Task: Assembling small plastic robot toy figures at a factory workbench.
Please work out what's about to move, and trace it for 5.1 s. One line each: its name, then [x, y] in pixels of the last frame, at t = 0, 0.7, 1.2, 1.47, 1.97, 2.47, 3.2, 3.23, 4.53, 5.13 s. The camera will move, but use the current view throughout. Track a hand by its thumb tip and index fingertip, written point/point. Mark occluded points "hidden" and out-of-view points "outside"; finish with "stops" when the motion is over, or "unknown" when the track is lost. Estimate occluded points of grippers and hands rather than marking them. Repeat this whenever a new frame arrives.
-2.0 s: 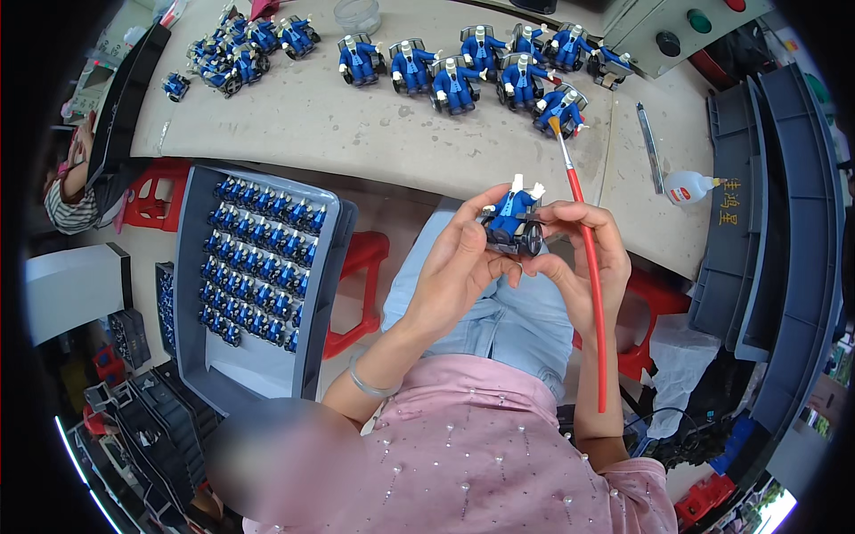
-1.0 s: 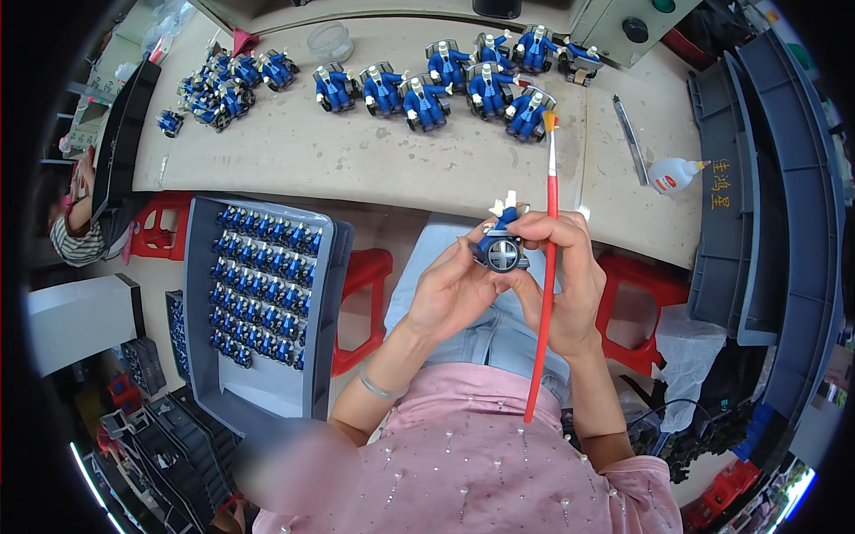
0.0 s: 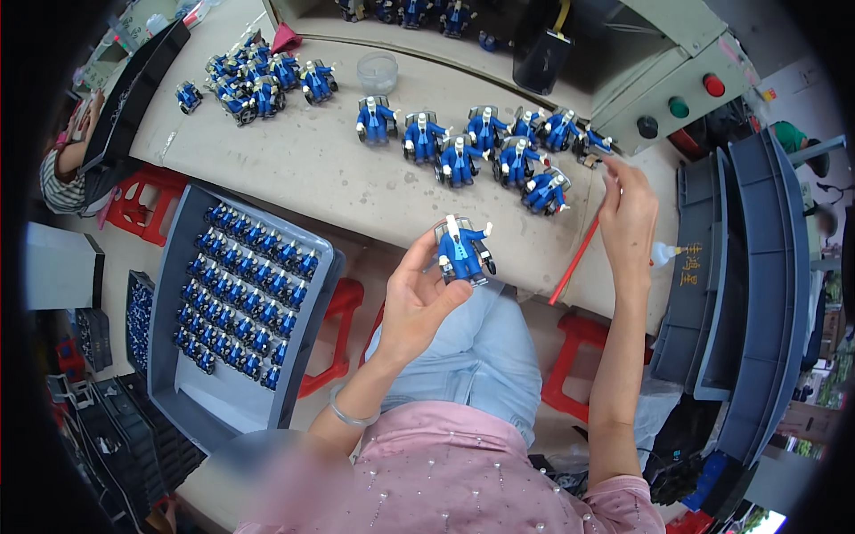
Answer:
blue-suited toy figure in wheelchair: [462, 251] [427, 219] [444, 234] [453, 234] [452, 231] [457, 234] [490, 254] [490, 254] [507, 268] [530, 297]
red-handled paintbrush: [584, 243] [593, 228] stops
small thin metal pick: hidden hidden [566, 36] [569, 40] [574, 41] [580, 46] hidden hidden hidden hidden
left hand: [474, 286]/[450, 221] [448, 257]/[406, 185] [467, 270]/[420, 195] [475, 275]/[426, 196] [474, 272]/[426, 195] [479, 274]/[435, 199] [507, 292]/[478, 222] [509, 293]/[478, 221] [505, 286]/[500, 249] [525, 323]/[525, 273]
right hand: [614, 182]/[611, 159] [583, 21]/[596, 33] [573, 37]/[582, 45] [569, 44]/[577, 49] [572, 47]/[586, 46] [581, 60]/[589, 53] [523, 239]/[520, 232] [522, 240]/[518, 232] [536, 253]/[537, 220] [561, 311]/[571, 261]

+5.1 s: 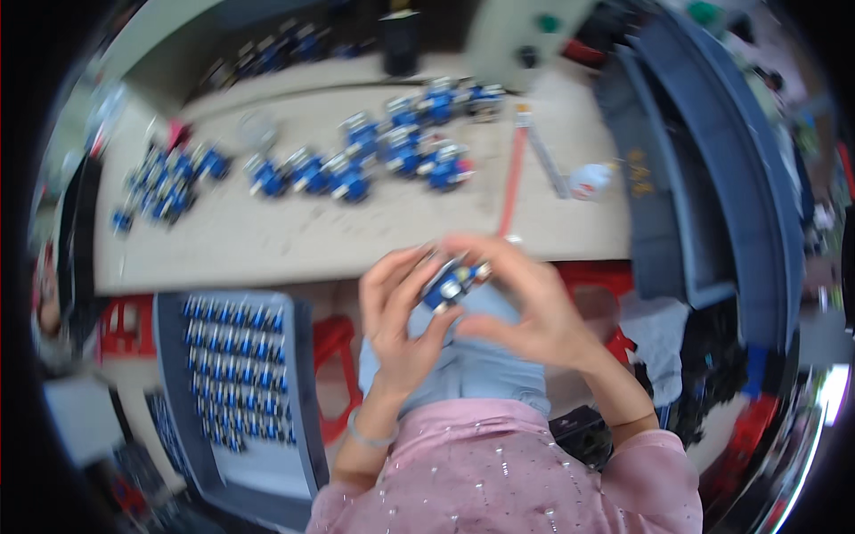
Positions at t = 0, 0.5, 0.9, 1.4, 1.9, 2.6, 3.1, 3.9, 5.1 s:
blue-suited toy figure in wheelchair: [452, 282] [712, 271] [678, 182] hidden hidden hidden hidden hidden hidden
red-handled paintbrush: [514, 176] [514, 176] [514, 176] [514, 176] [514, 176] [514, 176] [514, 176] [510, 191] [590, 204]
blue-suited toy figure in wheelchair: [484, 99] [484, 99] [484, 99] [484, 99] [484, 99] [484, 99] [502, 113] [441, 299] [422, 282]
left hand: [467, 305]/[439, 259] [548, 375]/[518, 263] [482, 304]/[447, 243] [449, 286]/[426, 239] [436, 279]/[425, 234] [432, 280]/[417, 237] [428, 303]/[408, 257] [460, 314]/[451, 278] [442, 307]/[425, 263]
right hand: [482, 285]/[474, 230] [721, 276]/[700, 248] [684, 173]/[678, 180] [702, 111]/[699, 124] [726, 151]/[718, 161] [547, 140]/[547, 107] [504, 127]/[510, 102] [506, 181]/[523, 158] [642, 212]/[609, 197]

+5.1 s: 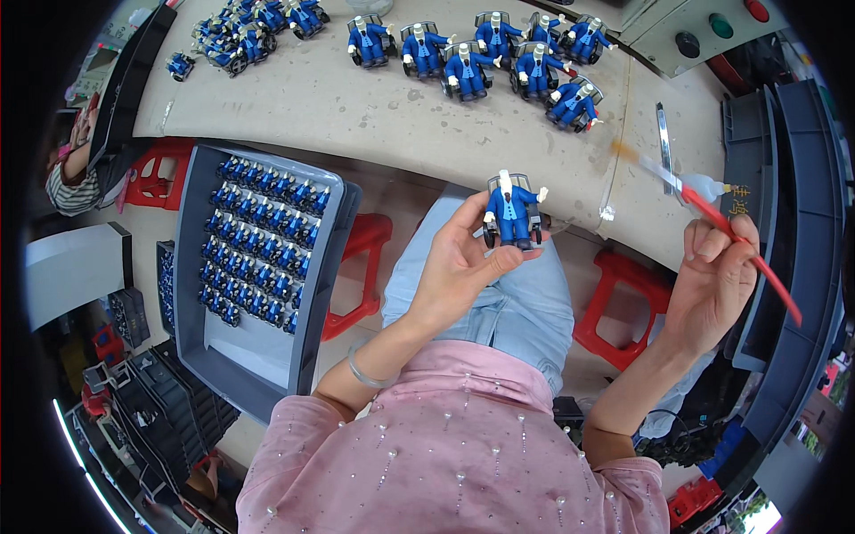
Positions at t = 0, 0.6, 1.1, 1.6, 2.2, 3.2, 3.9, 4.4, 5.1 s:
red-handled paintbrush: [715, 218] [703, 253] [624, 236] [607, 233] [605, 230] [597, 227] [592, 232] [602, 236] [604, 241]
blue-suited toy figure in wheelchair: [512, 214] [511, 216] [521, 221] [521, 224] [520, 219] [524, 222] stops
left hand: [526, 249]/[520, 195] [503, 238]/[516, 203] [534, 265]/[520, 214] [540, 263]/[517, 218] [535, 263]/[518, 204] [480, 219]/[545, 217] [486, 215]/[540, 196] [490, 214]/[541, 199] [549, 273]/[517, 181]
right hand: [756, 253]/[735, 222] [693, 252]/[667, 231] [586, 233]/[598, 236] [561, 228]/[587, 244] [562, 232]/[586, 245] [520, 264]/[576, 236] [512, 268]/[571, 238] [526, 262]/[587, 232] [530, 264]/[586, 237]

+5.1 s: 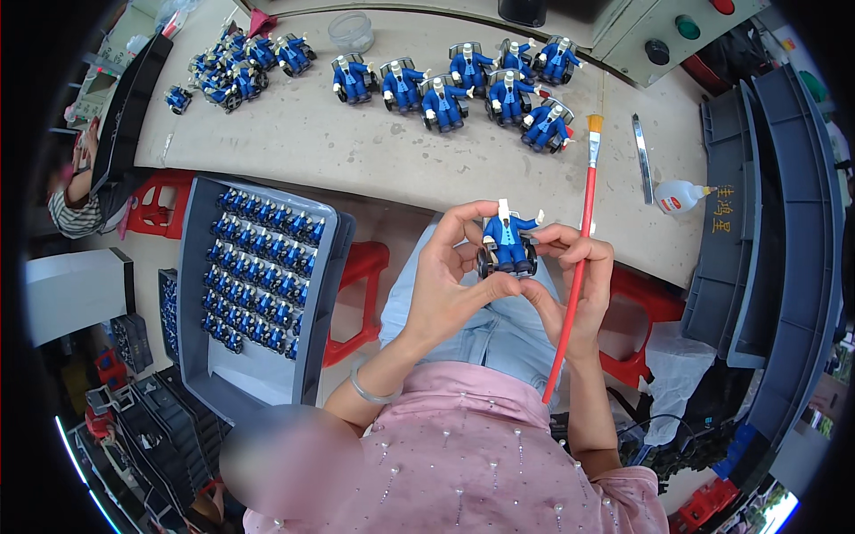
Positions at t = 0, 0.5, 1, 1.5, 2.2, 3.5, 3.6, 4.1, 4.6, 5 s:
red-handled paintbrush: [583, 256] [577, 250] [589, 244] [600, 245] [589, 250] [572, 250] [571, 250] [572, 250] [573, 250] [591, 252]
left hand: [527, 290]/[495, 206] [528, 288]/[497, 210] [525, 276]/[491, 202] [523, 282]/[496, 218] [521, 276]/[497, 214] [518, 275]/[492, 218] unknown
right hand: [512, 283]/[563, 254] [511, 284]/[560, 248] [525, 268]/[570, 253] [552, 238]/[585, 241] [548, 233]/[572, 236] unknown

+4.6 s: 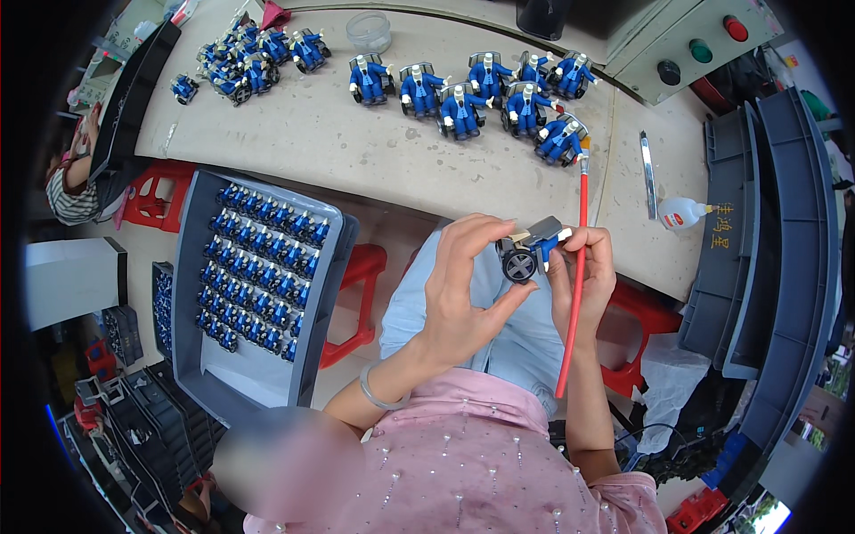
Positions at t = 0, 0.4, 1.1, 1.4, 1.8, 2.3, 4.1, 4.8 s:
red-handled paintbrush: [581, 262] [600, 265] [615, 259] [615, 257] [614, 255] [605, 259] hidden hidden
blue-suited toy figure in wheelchair: [530, 251] [522, 246] [535, 246] [537, 245] [542, 265] [540, 279] [403, 192] [240, 363]
right hand: [547, 248]/[565, 246] [560, 248]/[584, 252] [571, 246]/[601, 254] [575, 245]/[602, 253] [572, 245]/[596, 249] [563, 245]/[588, 248] unknown

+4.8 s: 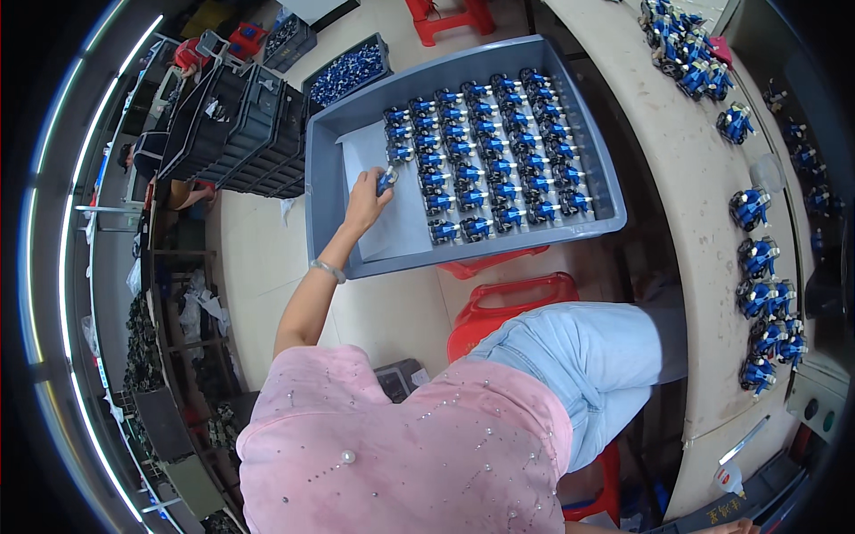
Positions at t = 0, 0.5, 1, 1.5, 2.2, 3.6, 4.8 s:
red-handled paintbrush: hidden hidden hidden [751, 512] [725, 448] [766, 407] [766, 407]
left hand: [391, 191]/[386, 171] [399, 184]/[393, 163] [398, 184]/[386, 167] [385, 179]/[366, 156] [655, 308]/[682, 273] [744, 374]/[780, 346] [753, 375]/[789, 348]

